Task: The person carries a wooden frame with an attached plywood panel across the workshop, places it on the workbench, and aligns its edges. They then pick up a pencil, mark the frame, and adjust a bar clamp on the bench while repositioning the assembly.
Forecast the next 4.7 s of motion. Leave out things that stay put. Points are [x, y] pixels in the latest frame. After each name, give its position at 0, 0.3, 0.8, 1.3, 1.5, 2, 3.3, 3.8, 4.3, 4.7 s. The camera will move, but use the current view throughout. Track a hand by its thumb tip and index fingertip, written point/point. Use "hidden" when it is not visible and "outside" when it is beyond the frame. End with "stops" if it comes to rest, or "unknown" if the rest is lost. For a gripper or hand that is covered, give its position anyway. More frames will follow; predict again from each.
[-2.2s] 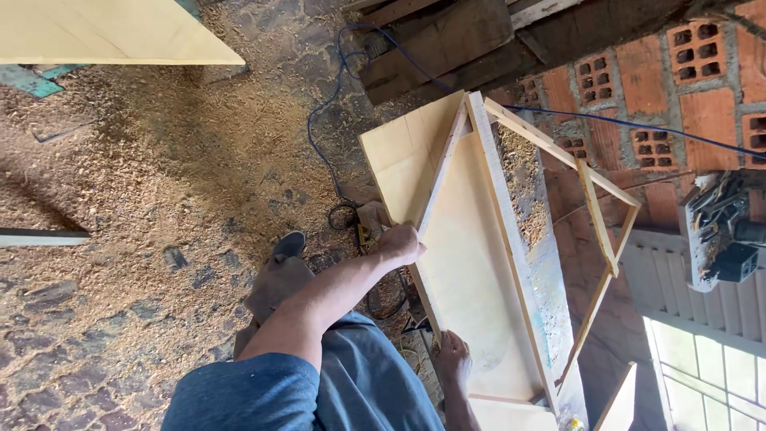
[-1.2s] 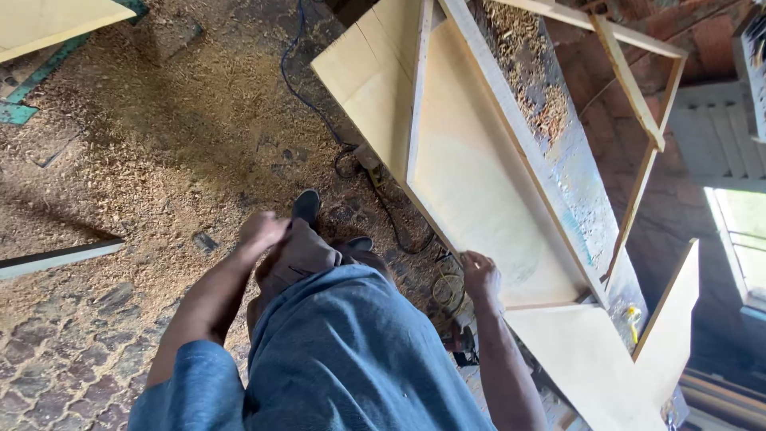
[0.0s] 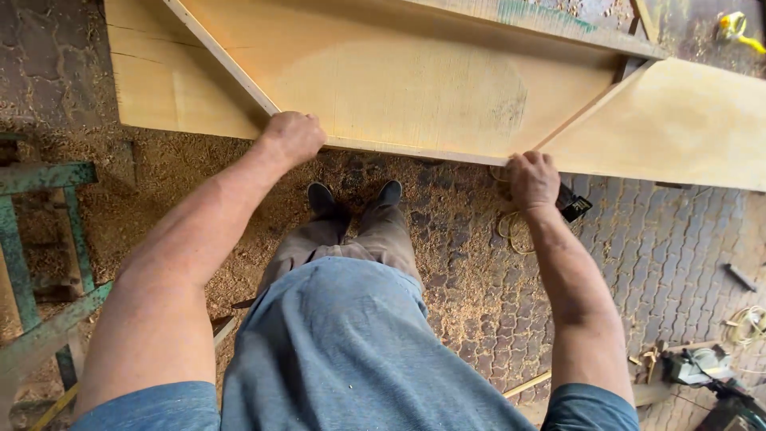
hexagonal wooden frame with crossbar: [461, 10] outside outside outside outside outside [451, 0] [445, 4] outside [458, 4]
right hand: [509, 163]/[510, 161] [515, 167]/[520, 162] [509, 165]/[517, 153] [515, 167]/[517, 163] [513, 160]/[519, 156] [521, 158]/[522, 156] stops

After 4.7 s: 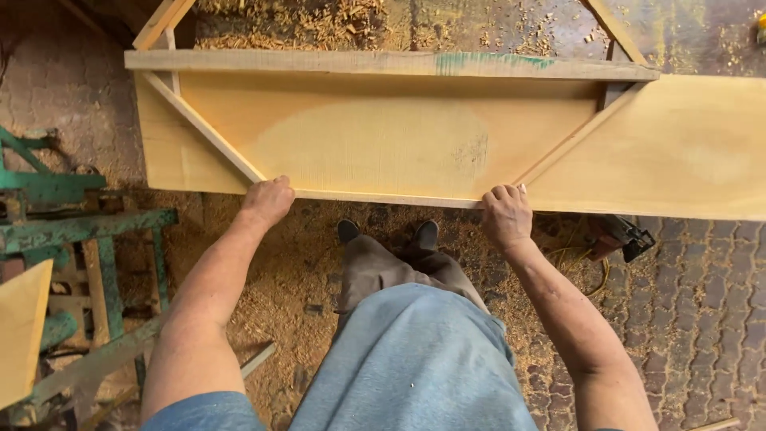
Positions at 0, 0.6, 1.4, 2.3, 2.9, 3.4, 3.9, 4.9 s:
hexagonal wooden frame with crossbar: [393, 65] [375, 65] [387, 60] [387, 66] [370, 67] [291, 82] [267, 90] [256, 90]
left hand: [278, 198]/[276, 199] [278, 199]/[277, 198] [274, 201]/[274, 200] [279, 196]/[276, 194] [285, 199]/[280, 196] [276, 209]/[277, 211] [272, 334]/[272, 337] [282, 365]/[282, 370]
right hand: [483, 204]/[487, 200] [482, 203]/[487, 201] [485, 205]/[487, 200] [485, 202]/[486, 201] [350, 239]/[347, 199] [337, 241]/[327, 199] [333, 241]/[318, 197] [326, 237]/[315, 201]

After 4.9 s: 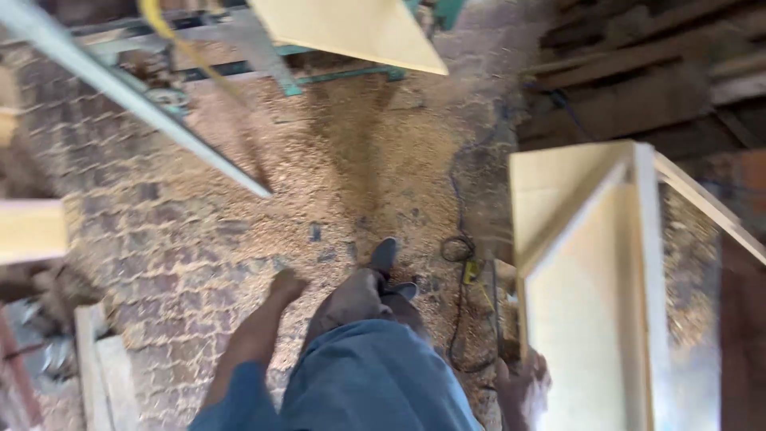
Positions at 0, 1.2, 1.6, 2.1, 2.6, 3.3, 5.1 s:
hexagonal wooden frame with crossbar: [655, 323] [668, 375] [668, 376] [655, 359] [656, 346] [651, 339] [650, 339]
left hand: [310, 280]/[299, 274] [346, 294]/[331, 293] [334, 290]/[321, 288] [316, 255]/[306, 255] [296, 234]/[286, 231] [321, 265]/[325, 243] unknown
right hand: [498, 361]/[530, 347] [504, 365]/[541, 359] [501, 365]/[538, 361] [496, 355]/[535, 357] [495, 347]/[534, 355] [488, 345]/[534, 352] [481, 353]/[529, 351]

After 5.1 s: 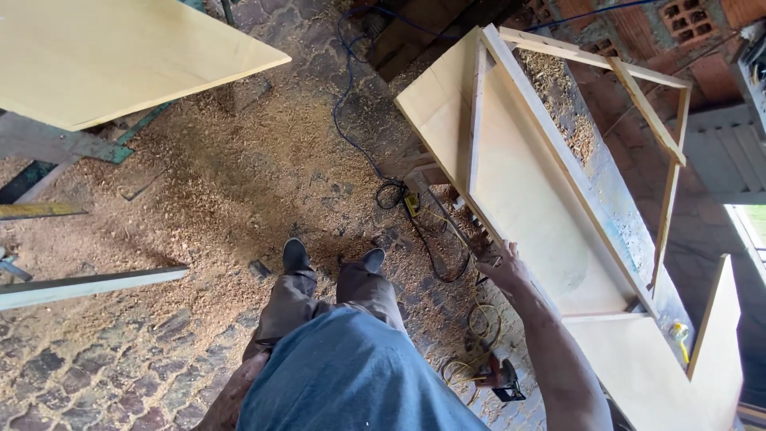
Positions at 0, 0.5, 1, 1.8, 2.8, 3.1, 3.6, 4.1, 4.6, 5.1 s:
hexagonal wooden frame with crossbar: [574, 174] [567, 165] [581, 177] [591, 185] [576, 178] [579, 178] [580, 181] [579, 181] [584, 183] [604, 197]
right hand: [476, 268]/[504, 239] [476, 266]/[506, 240] [479, 266]/[511, 240] [481, 265]/[515, 244] [474, 262]/[507, 240] [473, 262]/[507, 240] [474, 262]/[508, 240] [474, 263]/[508, 241] [479, 265]/[513, 243] [492, 271]/[523, 251]

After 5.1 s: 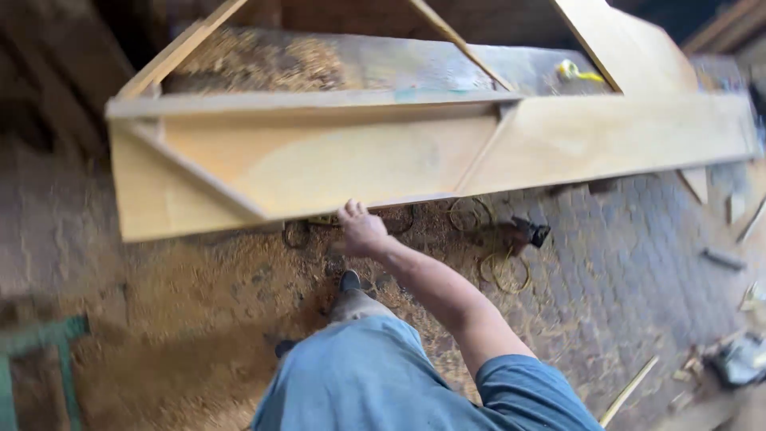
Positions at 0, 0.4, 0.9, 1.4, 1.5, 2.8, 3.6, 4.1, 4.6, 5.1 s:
hexagonal wooden frame with crossbar: [329, 102] [376, 110] [384, 107] [352, 100] [352, 101] [343, 99] [332, 105] [303, 115] [288, 114] [283, 115]
right hand: [333, 249]/[341, 203] [351, 250]/[357, 211] [358, 244]/[359, 217] [349, 245]/[352, 215] [347, 242]/[352, 213] [344, 245]/[340, 216] [339, 255]/[342, 226] [327, 260]/[331, 230] stops

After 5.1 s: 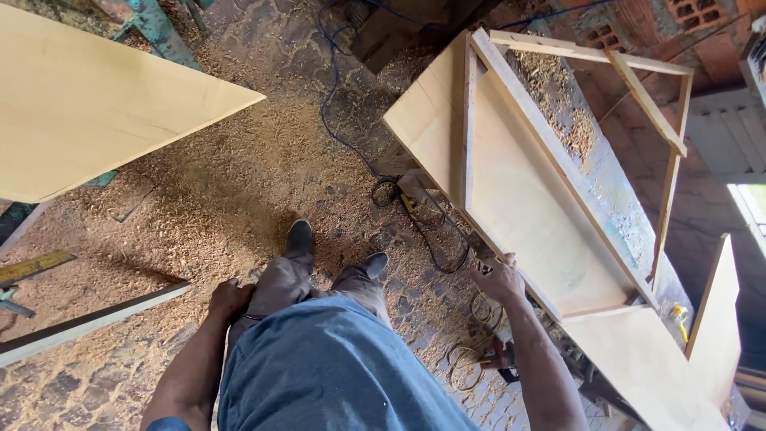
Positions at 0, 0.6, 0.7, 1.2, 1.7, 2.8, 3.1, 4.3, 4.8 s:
hexagonal wooden frame with crossbar: [569, 171] [569, 171] [570, 174] [565, 184] [576, 179] [570, 187] [544, 141] [582, 194] [588, 211]
left hand: [256, 285]/[238, 282] [263, 261]/[243, 252] [263, 262]/[244, 253] [263, 278]/[240, 282] [333, 253]/[314, 251] [437, 289]/[427, 276] [364, 297]/[353, 288] unknown
right hand: [470, 272]/[482, 259] [470, 274]/[486, 263] [471, 275]/[486, 263] [469, 283]/[489, 270] [486, 288]/[496, 284] [495, 291]/[506, 272] [484, 270]/[493, 256] [519, 277]/[531, 282] [442, 377]/[445, 373]

